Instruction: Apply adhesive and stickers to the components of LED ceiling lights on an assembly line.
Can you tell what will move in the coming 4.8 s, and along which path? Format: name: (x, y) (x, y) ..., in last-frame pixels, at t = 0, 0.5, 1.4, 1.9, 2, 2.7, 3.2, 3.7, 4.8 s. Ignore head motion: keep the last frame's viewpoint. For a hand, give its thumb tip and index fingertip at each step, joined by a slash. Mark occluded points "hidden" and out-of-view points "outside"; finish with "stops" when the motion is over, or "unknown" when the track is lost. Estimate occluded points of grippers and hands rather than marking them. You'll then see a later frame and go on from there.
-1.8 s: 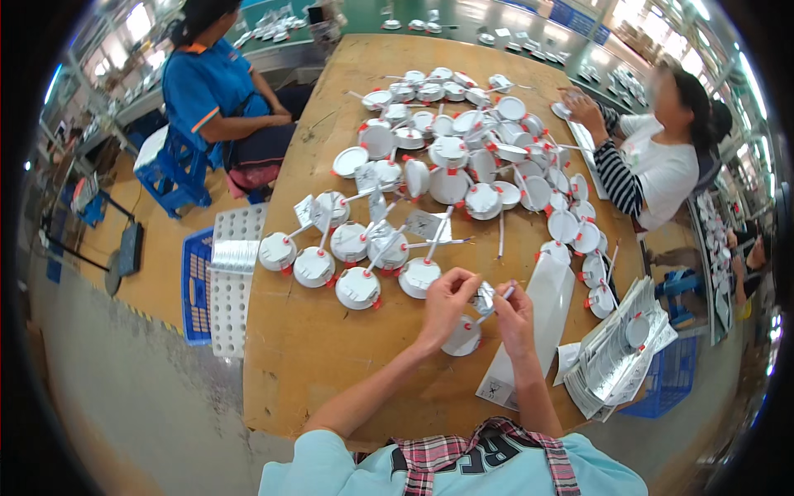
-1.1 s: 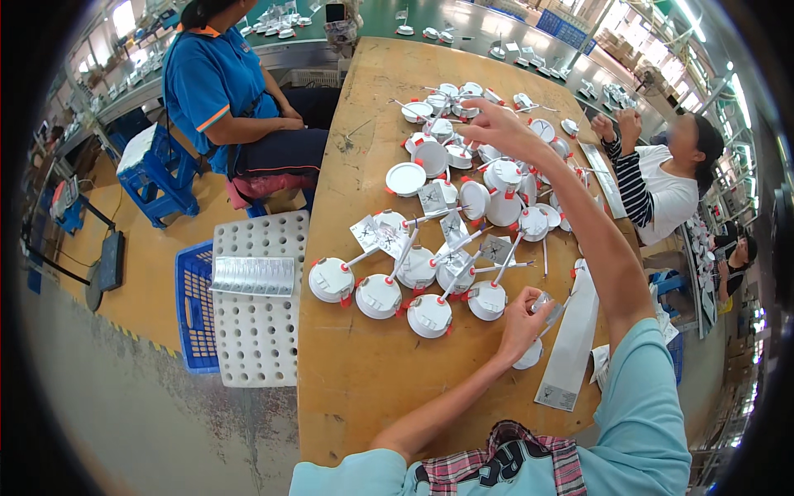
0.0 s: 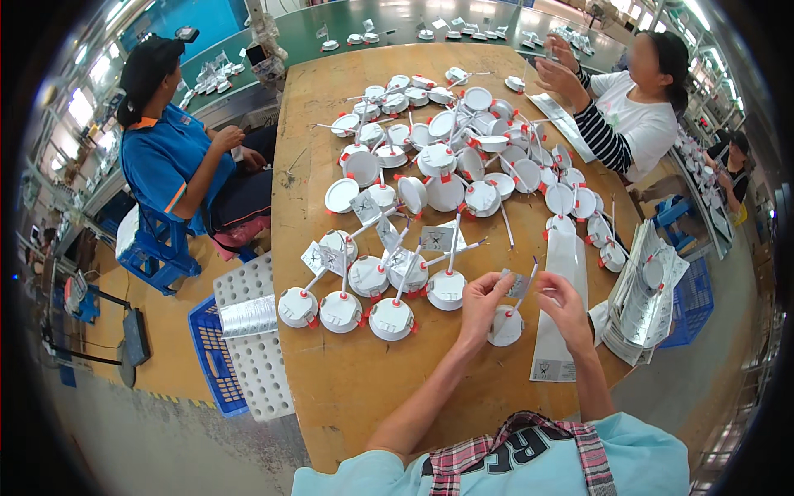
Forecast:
white round LED light with red clips and cable: (391, 320) (391, 320) (391, 320) (391, 320) (391, 320) (391, 320) (423, 338) (456, 362) (455, 341)
left hand: (509, 277)/(514, 279) (503, 282)/(505, 285) (501, 277)/(497, 276) (508, 281)/(503, 290) (505, 276)/(501, 287) (427, 275)/(415, 268) (426, 311)/(429, 307) (459, 336)/(463, 331) (458, 323)/(455, 306)
right hand: (540, 294)/(541, 278) (521, 291)/(518, 291) (517, 287)/(516, 291) (525, 282)/(520, 288) (523, 280)/(516, 286) (519, 272)/(516, 265) (503, 289)/(506, 260) (472, 301)/(478, 294) (482, 289)/(475, 284)

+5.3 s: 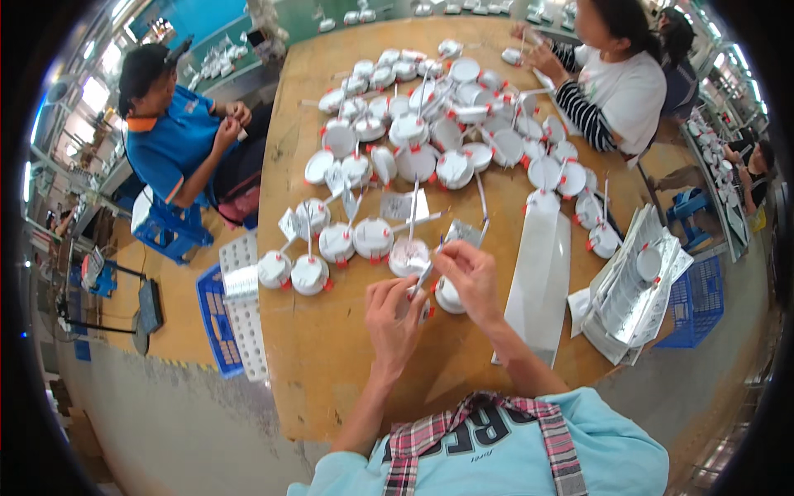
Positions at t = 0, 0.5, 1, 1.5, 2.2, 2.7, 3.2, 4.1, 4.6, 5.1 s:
white round LED light with red clips and cable: (452, 294) (452, 294) (452, 294) (452, 294) (452, 294) (452, 294) (452, 294) (391, 304) stops
white round LED light with red clips and cable: (414, 310) (406, 309) (406, 313) (406, 315) (405, 317) (371, 303) (371, 303) (347, 300) (341, 303) (341, 303)
long white sticker backing sheet: (537, 285) (537, 285) (537, 285) (537, 285) (537, 285) (537, 285) (537, 285) (537, 285) (530, 291) (502, 305)
left hand: (417, 294)/(405, 278) (403, 271)/(401, 265) (403, 274)/(400, 277) (404, 274)/(402, 277) (396, 274)/(396, 277) (350, 290)/(316, 272) (385, 314)/(361, 287) (362, 314)/(356, 292) (406, 328)/(411, 311) (461, 306)/(469, 291)
right hand: (435, 258)/(434, 259) (425, 268)/(423, 266) (423, 277)/(427, 277) (424, 271)/(428, 272) (424, 271)/(421, 269) (497, 246)/(489, 238) (496, 271)/(505, 254) (430, 315)/(427, 298) (510, 298)/(510, 281) (500, 304)/(499, 292)

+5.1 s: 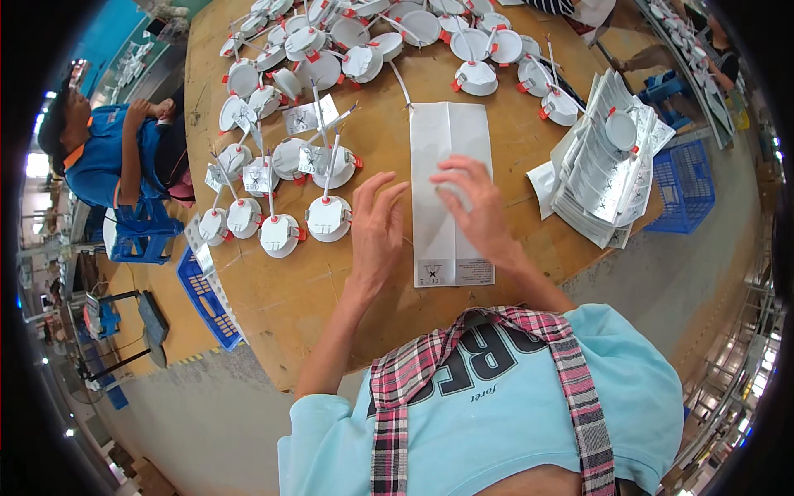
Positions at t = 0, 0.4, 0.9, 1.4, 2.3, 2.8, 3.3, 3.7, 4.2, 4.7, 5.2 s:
white round LED light with red clips and cable: (475, 78) (473, 78) (452, 87) (416, 198) (399, 205) (393, 202) (386, 204) (389, 206) (392, 202) (394, 198) (396, 194)
left hand: (400, 205)/(404, 187) (407, 209)/(407, 192) (419, 178)/(406, 153) (408, 191)/(411, 170) (409, 200)/(397, 171) (401, 183)/(401, 171) unknown
right hand: (444, 194)/(439, 181) (466, 93)/(478, 73) (439, 107)/(461, 70) (438, 123)/(415, 129) (405, 145)/(393, 155) (417, 129)/(407, 148) (416, 127)/(406, 145) (424, 126)/(419, 145) (433, 111)/(417, 127) (436, 97)/(415, 109) (426, 107)/(406, 110)

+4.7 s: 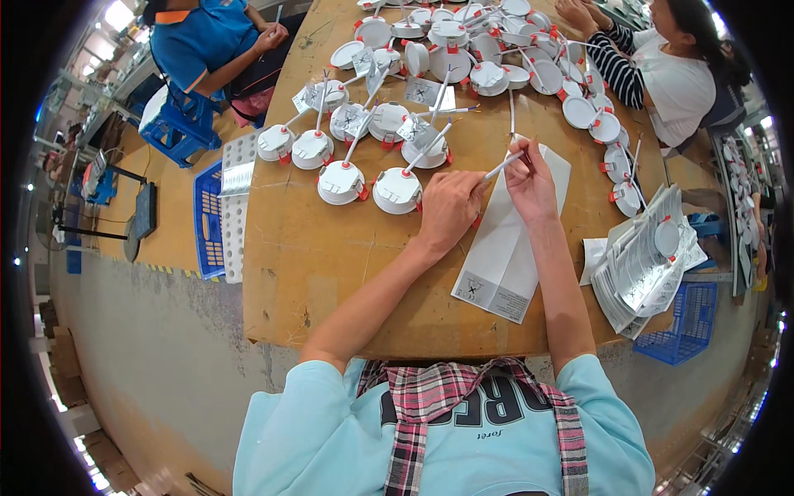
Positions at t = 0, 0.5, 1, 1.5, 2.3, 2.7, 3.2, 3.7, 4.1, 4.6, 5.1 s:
long white sticker backing sheet: (510, 236) (510, 236) (510, 236) (510, 236) (510, 236) (510, 236) (550, 211) (563, 220) (556, 215) stops
silver printed sticker label: (490, 296) (490, 296) (490, 296) (490, 296) (512, 295) (519, 288) (527, 285) (667, 305) (609, 307) (530, 293) (512, 270)
left hand: (485, 187)/(482, 180) (480, 186)/(482, 168) (442, 282)/(442, 252) (486, 262)/(478, 267) (501, 264)/(502, 274) (504, 255)/(505, 268) (517, 254)/(515, 268) (517, 232)/(504, 234) (481, 213)/(479, 190) (357, 72)/(386, 61) (357, 80)/(359, 72)
right hand: (539, 140)/(519, 139) (531, 142)/(510, 137) (523, 250)/(542, 220) (504, 288)/(518, 259) (506, 281)/(517, 276) (512, 279)/(524, 277) (526, 277)/(535, 276) (694, 312)/(685, 296) (642, 280)/(640, 277) (543, 265)/(551, 262) (525, 249)/(534, 246)

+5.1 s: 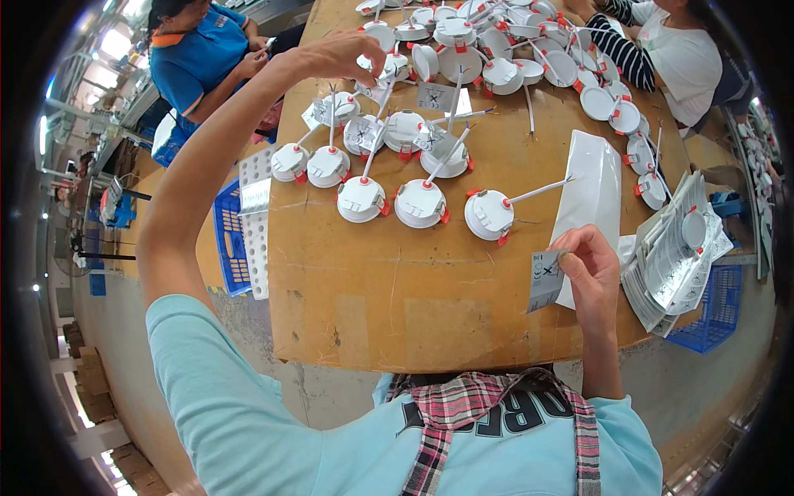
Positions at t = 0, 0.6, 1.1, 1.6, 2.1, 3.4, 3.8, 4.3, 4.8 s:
silver printed sticker label: (545, 279) (554, 274) (542, 278) (554, 271) (524, 243) (552, 266) (520, 244) (520, 213) (521, 204)
left hand: (367, 86)/(368, 78) (396, 70)/(388, 62) (554, 277)/(534, 241) (561, 252)/(542, 248) (514, 231)/(510, 226) (478, 223)/(518, 216) (506, 231)/(504, 222) (517, 208)/(511, 204) (517, 190)/(510, 189)
right hand: (557, 255)/(566, 251) (575, 251)/(580, 251) (555, 246)/(560, 237) (571, 256)/(568, 241) (567, 258)/(571, 253) (562, 260)/(556, 241) (544, 245)/(544, 233) (548, 230)/(551, 222) (549, 211)/(542, 203)

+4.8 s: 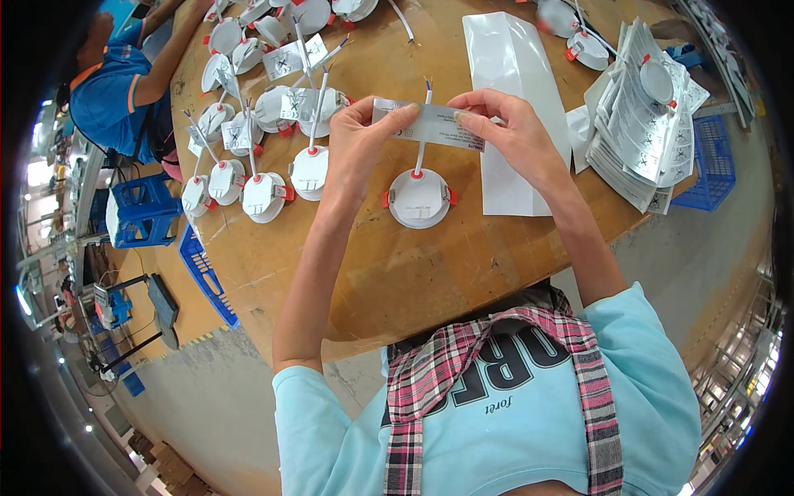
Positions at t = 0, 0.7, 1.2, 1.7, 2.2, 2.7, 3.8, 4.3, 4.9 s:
left hand: (413, 111)/(409, 113) (412, 107)/(411, 111) (406, 108)/(410, 112) (404, 109)/(409, 111) (411, 109)/(418, 109) (419, 108)/(424, 113) (430, 176)/(424, 169) (436, 178)/(431, 171) (407, 116)/(420, 97)
right hand: (462, 118)/(454, 111) (461, 117)/(454, 112) (465, 117)/(459, 110) (469, 99)/(465, 83) (429, 102)/(432, 108) (442, 114)/(438, 109) (438, 133)/(440, 108) (451, 108)/(446, 112) (454, 120)/(463, 106)

